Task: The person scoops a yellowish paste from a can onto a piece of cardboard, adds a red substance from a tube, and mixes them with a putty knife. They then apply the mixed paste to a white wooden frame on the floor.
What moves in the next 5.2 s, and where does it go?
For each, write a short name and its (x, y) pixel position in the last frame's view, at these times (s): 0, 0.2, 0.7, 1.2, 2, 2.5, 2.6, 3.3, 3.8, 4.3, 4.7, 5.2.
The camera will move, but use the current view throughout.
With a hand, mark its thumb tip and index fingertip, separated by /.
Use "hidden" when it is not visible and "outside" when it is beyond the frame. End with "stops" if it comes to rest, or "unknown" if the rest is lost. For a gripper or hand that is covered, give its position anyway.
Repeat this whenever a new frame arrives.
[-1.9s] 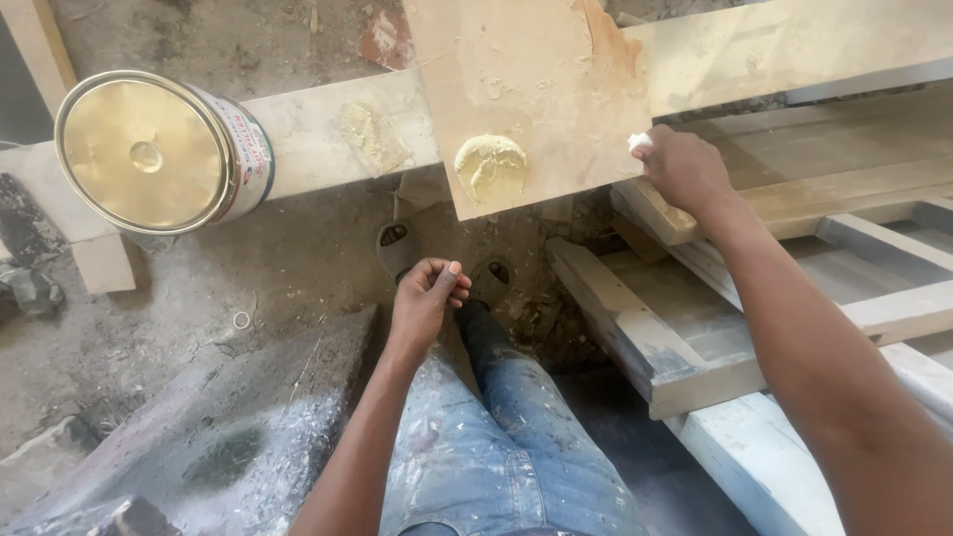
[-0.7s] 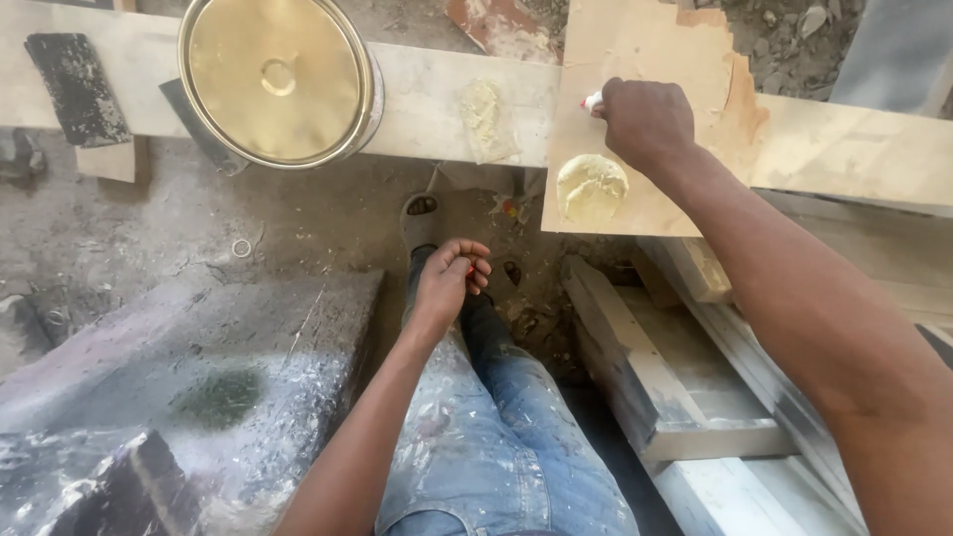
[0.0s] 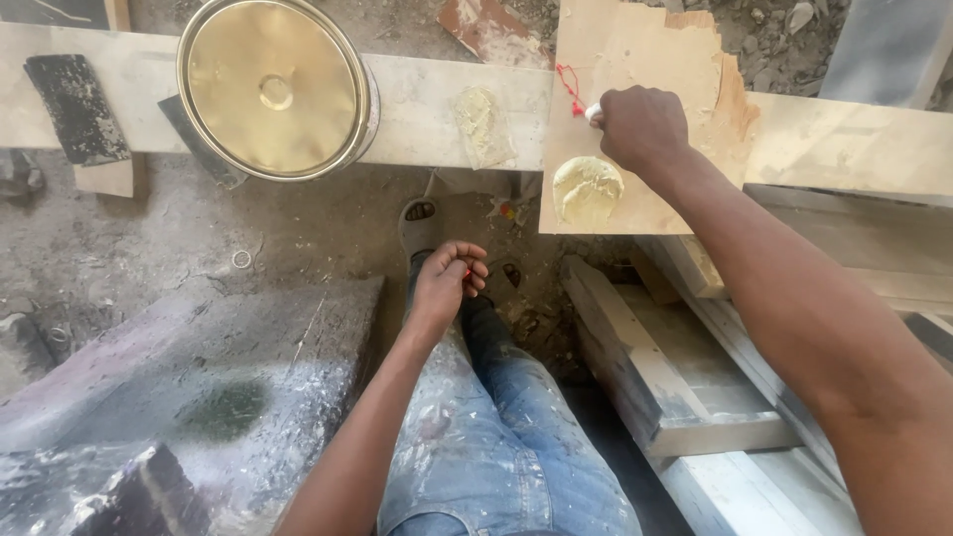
white hardener tube: (594, 113) (613, 100) (624, 146) (574, 174) (567, 183) (571, 180) (571, 177) (569, 181) (567, 187) (562, 198) (562, 190) (600, 164)
small red tube cap: hidden (470, 273) (511, 208) hidden hidden hidden hidden hidden hidden hidden hidden hidden
left hand: (461, 266)/(483, 258) (463, 267)/(487, 256) (552, 193)/(552, 172) (579, 167)/(581, 134) (580, 195)/(575, 157) (583, 192)/(578, 157) (583, 191)/(577, 156) (582, 195)/(570, 161) (577, 199)/(571, 165) (574, 203)/(566, 177) (580, 199)/(574, 171) (577, 173)/(575, 166)
right hand: (597, 111)/(615, 130) (605, 101)/(611, 128) (613, 140)/(600, 139) (572, 185)/(560, 172) (578, 168)/(581, 168) (599, 161)/(587, 164) (593, 166)/(589, 165) (596, 170)/(584, 171) (576, 188)/(575, 177) (579, 203)/(572, 195) (579, 207)/(566, 189) (584, 168)/(577, 174)

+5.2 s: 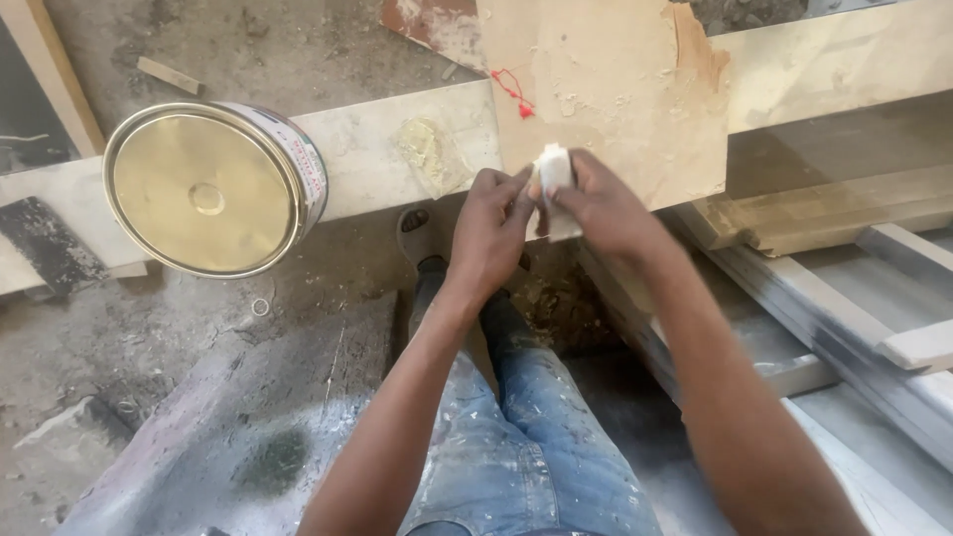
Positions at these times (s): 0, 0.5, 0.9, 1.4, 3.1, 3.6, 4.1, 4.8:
white hardener tube: (554, 174) (556, 105) (557, 106) (558, 103) hidden (536, 328) (641, 436) (639, 452)
small red tube cap: hidden (438, 284) (415, 298) hidden (441, 276) (487, 278) (607, 441) (590, 429)
left hand: (534, 186)/(535, 173) (455, 260)/(463, 248) (434, 278)/(436, 265) (436, 282)/(439, 269) (460, 278)/(445, 260) (475, 280)/(468, 256) (619, 457)/(600, 402) (639, 447)/(616, 408)
right hand: (536, 186)/(535, 186) (573, 114)/(586, 117) (563, 112)/(588, 110) (561, 106)/(587, 111) unknown

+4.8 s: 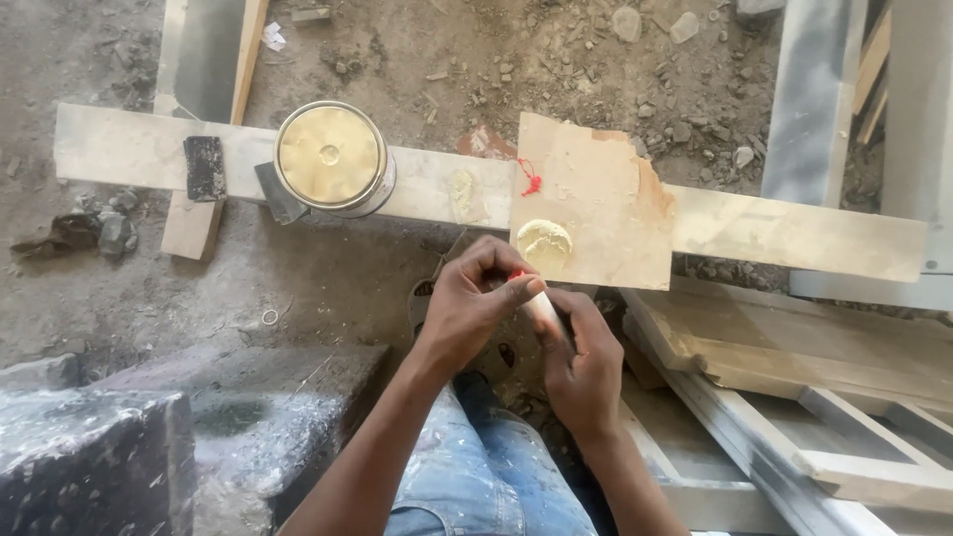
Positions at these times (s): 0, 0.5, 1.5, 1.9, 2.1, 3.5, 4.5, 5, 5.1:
white hardener tube: (546, 316) (522, 337) (468, 314) (453, 292) (452, 289) (498, 327) (411, 484) (386, 384) (390, 379)
small red tube cap: (518, 275) (500, 290) (471, 280) (441, 254) (437, 249) (489, 293) (405, 498) hidden hidden
tan mixing board with a jagged edge: (591, 204) (591, 204) (591, 204) (591, 204) (591, 204) (588, 204) (603, 209) (609, 139) (605, 125)
pale plastic putty spreader: (468, 197) (468, 197) (468, 197) (462, 189) (461, 188) (663, 288) (687, 280) (684, 225) (680, 214)
left hand: (544, 286)/(537, 272) (511, 288)/(510, 292) (476, 258)/(484, 263) (457, 226)/(459, 234) (454, 217)/(460, 230) (521, 277)/(517, 274) (441, 467)/(444, 456) (390, 391)/(399, 369) (395, 361)/(407, 369)
right hand: (539, 308)/(539, 287) (533, 302)/(520, 316) (473, 223)/(487, 200) (475, 224)/(484, 208) (472, 224)/(480, 210) (672, 291)/(666, 293) (688, 289)/(678, 291) (686, 241)/(677, 241) (679, 233)/(669, 223)

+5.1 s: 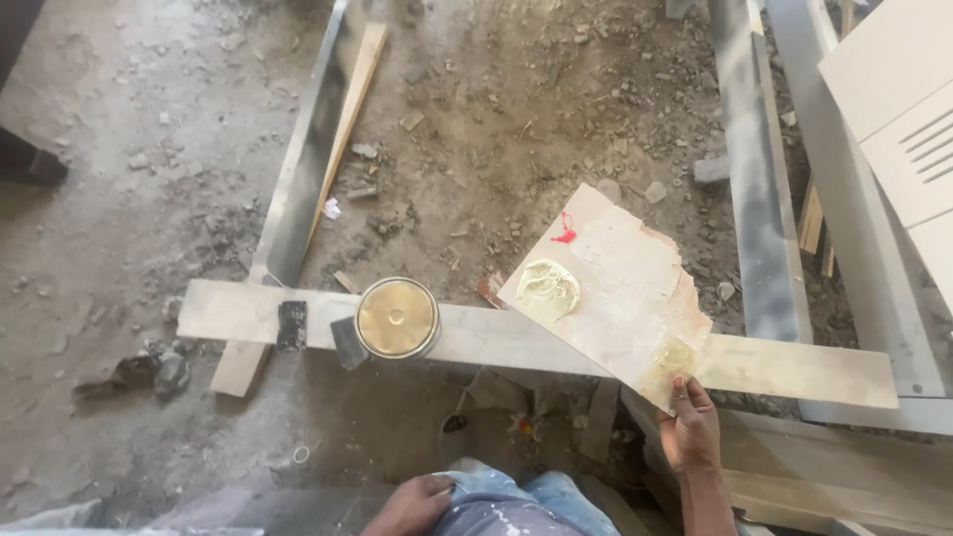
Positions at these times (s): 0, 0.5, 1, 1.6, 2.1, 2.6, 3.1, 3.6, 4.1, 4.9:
white hardener tube: (436, 515) (450, 485) (464, 457) (525, 490) stops
small red tube cap: hidden hidden (480, 460) (481, 369) stops
tan mixing board with a jagged edge: (608, 292) (619, 293) (655, 298) (718, 285) (756, 251) (931, 263) (893, 177) outside outside outside
pale plastic putty spreader: (675, 365) (679, 377) (708, 386) (773, 372) (813, 345) (948, 382) (891, 310) (812, 92) (879, 49) outside
left hand: (452, 494)/(460, 503) (458, 435)/(434, 463) (474, 459)/(454, 463) (492, 349)/(485, 351) (645, 287)/(650, 281) (695, 175)/(695, 158) (889, 255)/(843, 253) (701, 35)/(694, 31) outside outside
right hand: (677, 378)/(668, 370) (685, 391)/(673, 372) (717, 399)/(704, 379) (782, 383)/(770, 374) (833, 356)/(819, 339) outside/(949, 379) (909, 321)/(893, 300) (814, 105)/(805, 110) (881, 49)/(877, 55) outside

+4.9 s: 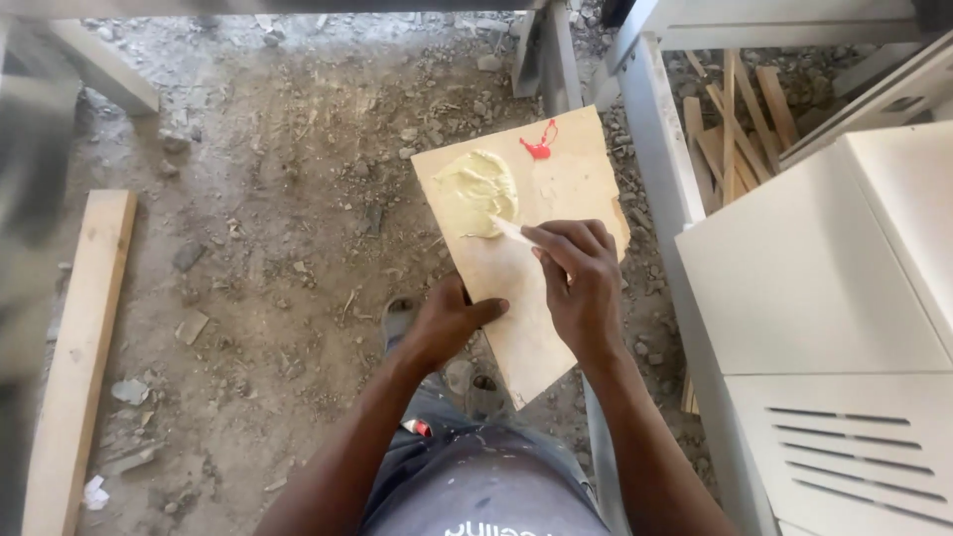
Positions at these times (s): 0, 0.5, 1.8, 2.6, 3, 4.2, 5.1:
tan mixing board with a jagged edge: (521, 238) (490, 147) (438, 16) (465, 76) (477, 89) (438, 9) (444, 26)
pale plastic putty spreader: (511, 231) (463, 122) (447, 139) outside outside (499, 169) (496, 174)
left hand: (514, 305)/(507, 297) (469, 202)/(478, 199) (409, 72)/(416, 87) (426, 153)/(429, 167) (430, 163)/(435, 179) (413, 93)/(419, 97) (412, 128)/(416, 128)
right hand: (538, 244)/(523, 230) (482, 137)/(467, 129) (470, 154)/(463, 139) outside outside (515, 166)/(520, 170) (517, 172)/(518, 174)

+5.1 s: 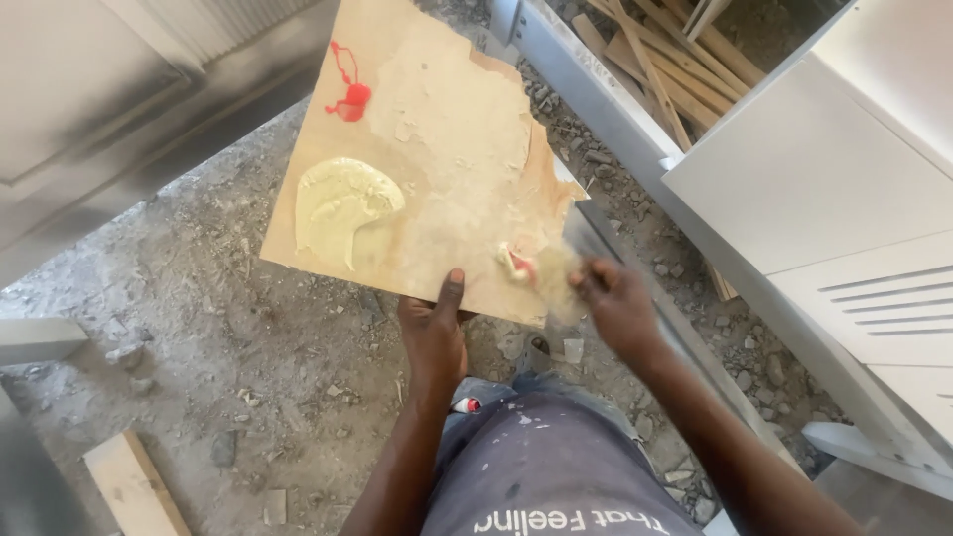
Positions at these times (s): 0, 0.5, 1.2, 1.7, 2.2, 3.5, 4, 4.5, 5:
tan mixing board with a jagged edge: (420, 167) (431, 160) (427, 153) (429, 171) (428, 156) (457, 148) (453, 157) (444, 157) (455, 161)
pale plastic putty spreader: (555, 280) (526, 268) (553, 280) (529, 251) (538, 299) (596, 248) (531, 277) (593, 250) (549, 296)
left hand: (453, 284)/(446, 273) (459, 262)/(451, 248) (455, 266)/(446, 253) (456, 268)/(451, 256) (453, 258)/(447, 242) (478, 251)/(473, 237) (472, 253)/(465, 242) (466, 263)/(459, 250) (466, 259)/(461, 250)
right hand: (579, 271)/(573, 267) (548, 285)/(534, 279) (578, 274)/(573, 265) (552, 275)/(541, 269) (560, 285)/(555, 279) (598, 254)/(596, 249) (554, 300)/(542, 298) (591, 253)/(586, 248) (565, 282)/(561, 277)

